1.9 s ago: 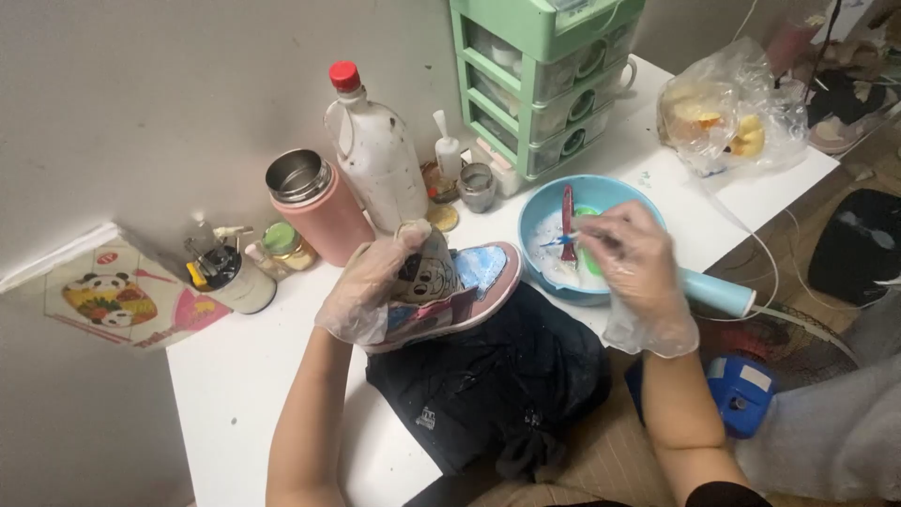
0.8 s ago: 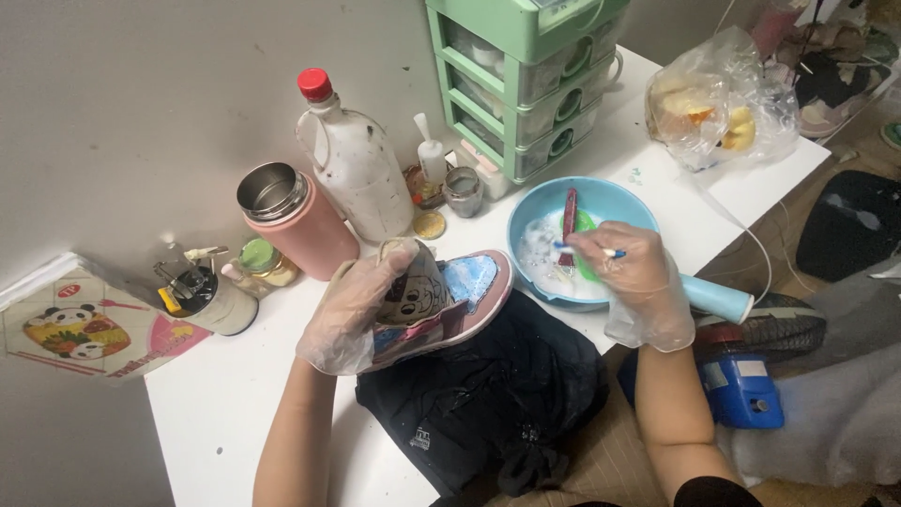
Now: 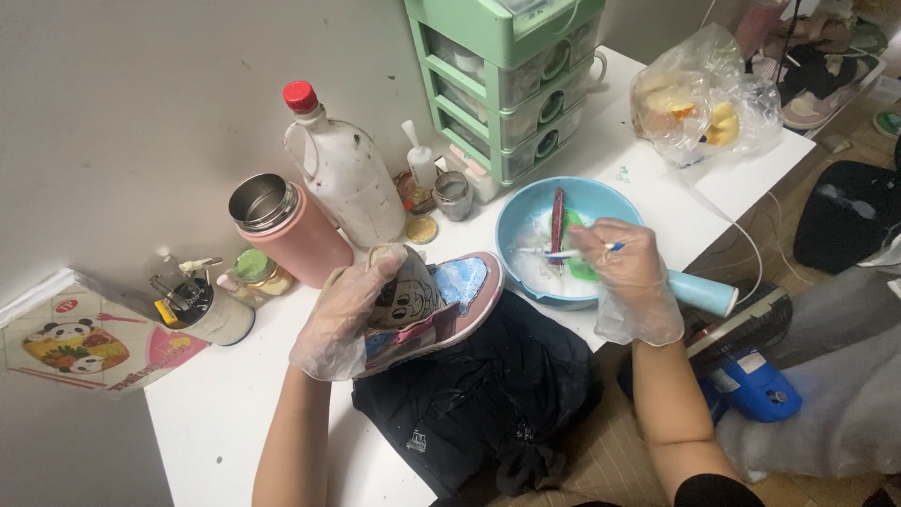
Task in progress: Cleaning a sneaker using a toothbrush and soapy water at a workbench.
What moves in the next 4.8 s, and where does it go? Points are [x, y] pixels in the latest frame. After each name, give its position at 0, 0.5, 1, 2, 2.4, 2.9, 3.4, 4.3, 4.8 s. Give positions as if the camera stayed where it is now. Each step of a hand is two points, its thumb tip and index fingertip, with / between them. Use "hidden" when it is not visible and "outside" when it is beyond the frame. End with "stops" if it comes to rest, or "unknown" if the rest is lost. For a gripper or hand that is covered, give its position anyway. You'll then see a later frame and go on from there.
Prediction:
pink and blue sneaker: [424, 306] [425, 305] [423, 306] [426, 306] [425, 308] [427, 312] [433, 312] [418, 286] [420, 278]
blue and white toothbrush: [581, 252] [585, 242] [580, 249] [583, 250] [582, 254] [582, 261] [587, 251] [665, 257] [694, 240]
left hand: [402, 251]/[404, 259] [401, 257]/[400, 266] [398, 254]/[396, 265] [394, 257]/[390, 269] [414, 263]/[409, 270] [390, 280]/[408, 258] [410, 303]/[425, 263] [404, 236]/[414, 260] [406, 231]/[417, 257]
right hand: [565, 231]/[584, 265] [577, 222]/[597, 255] [558, 231]/[584, 267] [559, 229]/[586, 266] [564, 229]/[585, 259] [565, 236]/[571, 254] [571, 238]/[569, 246] [686, 230]/[674, 239] [707, 298]/[706, 261]

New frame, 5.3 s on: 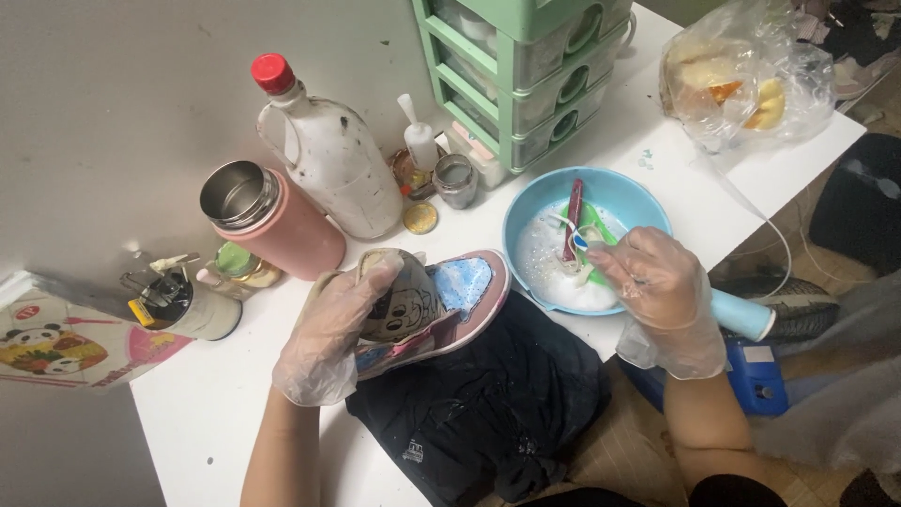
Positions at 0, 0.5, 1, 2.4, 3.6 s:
blue and white toothbrush: [588, 251] [606, 285] [612, 301] [615, 294] [616, 282]
left hand: [388, 250]/[406, 275] [401, 252]/[417, 282] [401, 256]/[407, 287] [389, 268]/[393, 289] [356, 338]/[309, 258]
right hand: [589, 251]/[618, 281] [627, 285]/[630, 295] [637, 298]/[630, 288] [624, 307]/[634, 295] outside/[475, 505]

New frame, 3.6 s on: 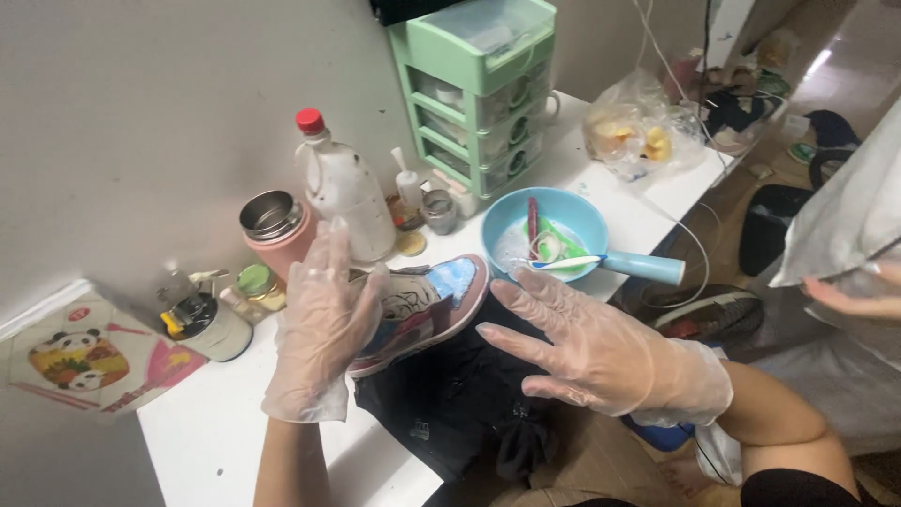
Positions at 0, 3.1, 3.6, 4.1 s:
left hand: [384, 270]/[346, 221] [330, 288]/[294, 249] [336, 284]/[300, 249] [336, 288]/[302, 257]

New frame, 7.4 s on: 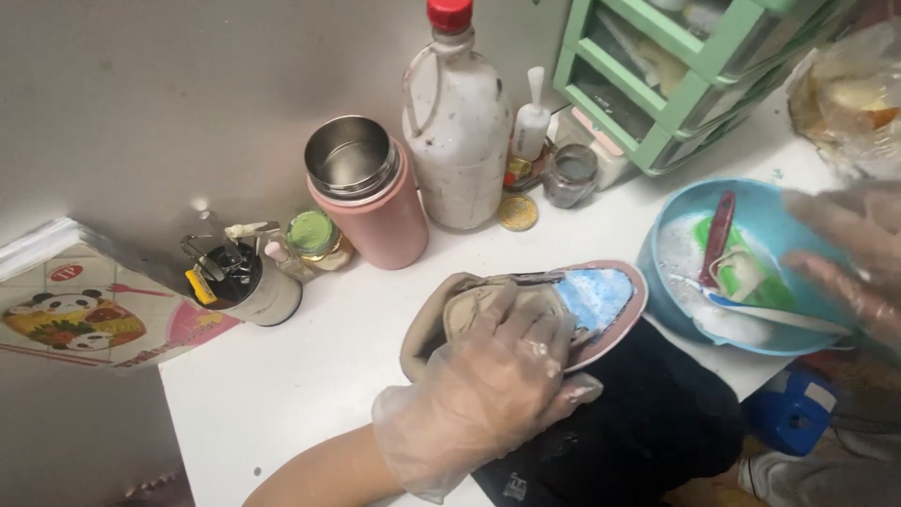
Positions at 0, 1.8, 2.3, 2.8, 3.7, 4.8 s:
blue and white toothbrush: [760, 311] [791, 306] [800, 311] [798, 319] [669, 353] [636, 343]
left hand: [593, 388]/[557, 331] [552, 409]/[539, 376] [524, 337]/[588, 333] [545, 374]/[579, 342] [554, 389]/[567, 350] [559, 399]/[564, 360]
right hand: [804, 270]/[798, 178] [826, 352]/[824, 312] [811, 351]/[807, 315] [806, 356]/[797, 319] [703, 393]/[706, 334] [641, 379]/[650, 340]

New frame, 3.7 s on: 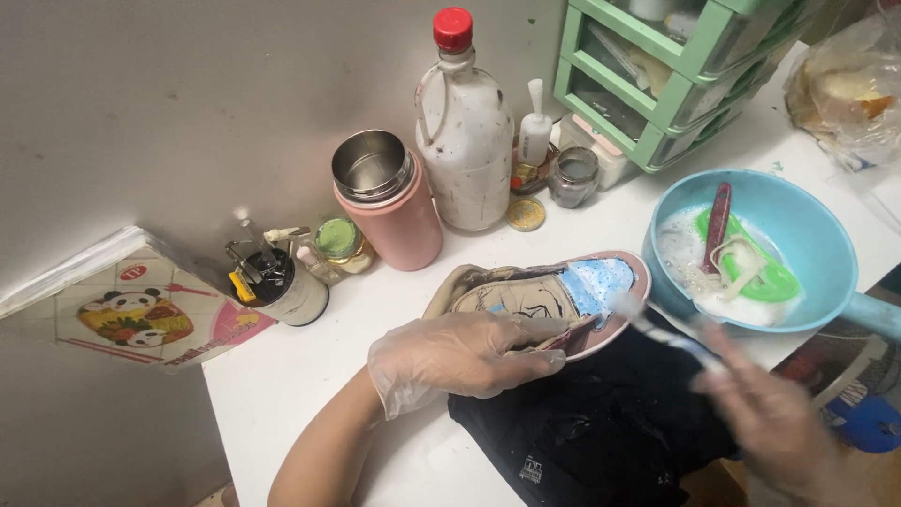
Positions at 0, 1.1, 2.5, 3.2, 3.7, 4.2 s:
pink and blue sneaker: [536, 310] [536, 311] [545, 313] [557, 346] [571, 348] [575, 337]
blue and white toothbrush: [679, 342] [644, 331] [640, 315] [622, 328] [617, 334] [615, 340]
left hand: [559, 360]/[574, 333] [562, 366]/[571, 342] [572, 374]/[583, 335] [584, 387]/[556, 369] [591, 384]/[564, 378] [604, 375]/[549, 387]
right hand: [714, 380]/[714, 322] [652, 366]/[657, 327] [649, 361]/[647, 325] [638, 368]/[634, 342] [638, 370]/[632, 334] [642, 378]/[639, 338]

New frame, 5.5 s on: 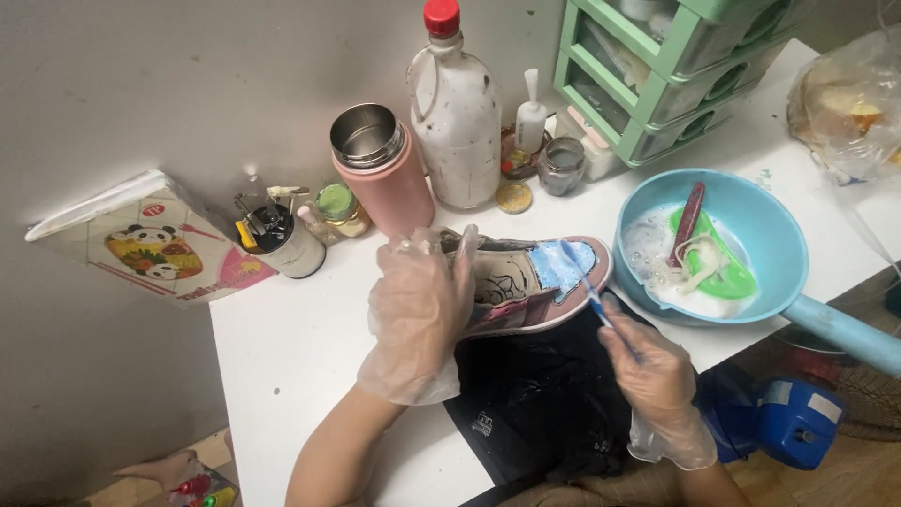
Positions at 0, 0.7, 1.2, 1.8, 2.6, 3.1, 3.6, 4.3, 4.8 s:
pink and blue sneaker: [507, 284] [506, 290] [509, 291] [507, 294] [525, 292] [529, 299] [540, 302] [535, 301] [545, 305]
blue and white toothbrush: [595, 300] [611, 310] [612, 313] [583, 319] [724, 282] [696, 259] [712, 269] [718, 249] [707, 254]
left hand: [477, 237]/[424, 249] [485, 253]/[449, 274] [499, 280]/[469, 247] [505, 301]/[513, 248] [529, 281]/[547, 253] [513, 293]/[533, 264] [530, 289]/[538, 261] [525, 291]/[547, 270] [544, 288]/[563, 273]
right hand: [603, 337]/[607, 308] [609, 338]/[610, 308] [612, 344]/[612, 314] [609, 344]/[602, 321] [725, 336]/[736, 303] [715, 275]/[738, 289] [727, 281]/[744, 285] [729, 257]/[723, 257] [735, 255]/[724, 254]

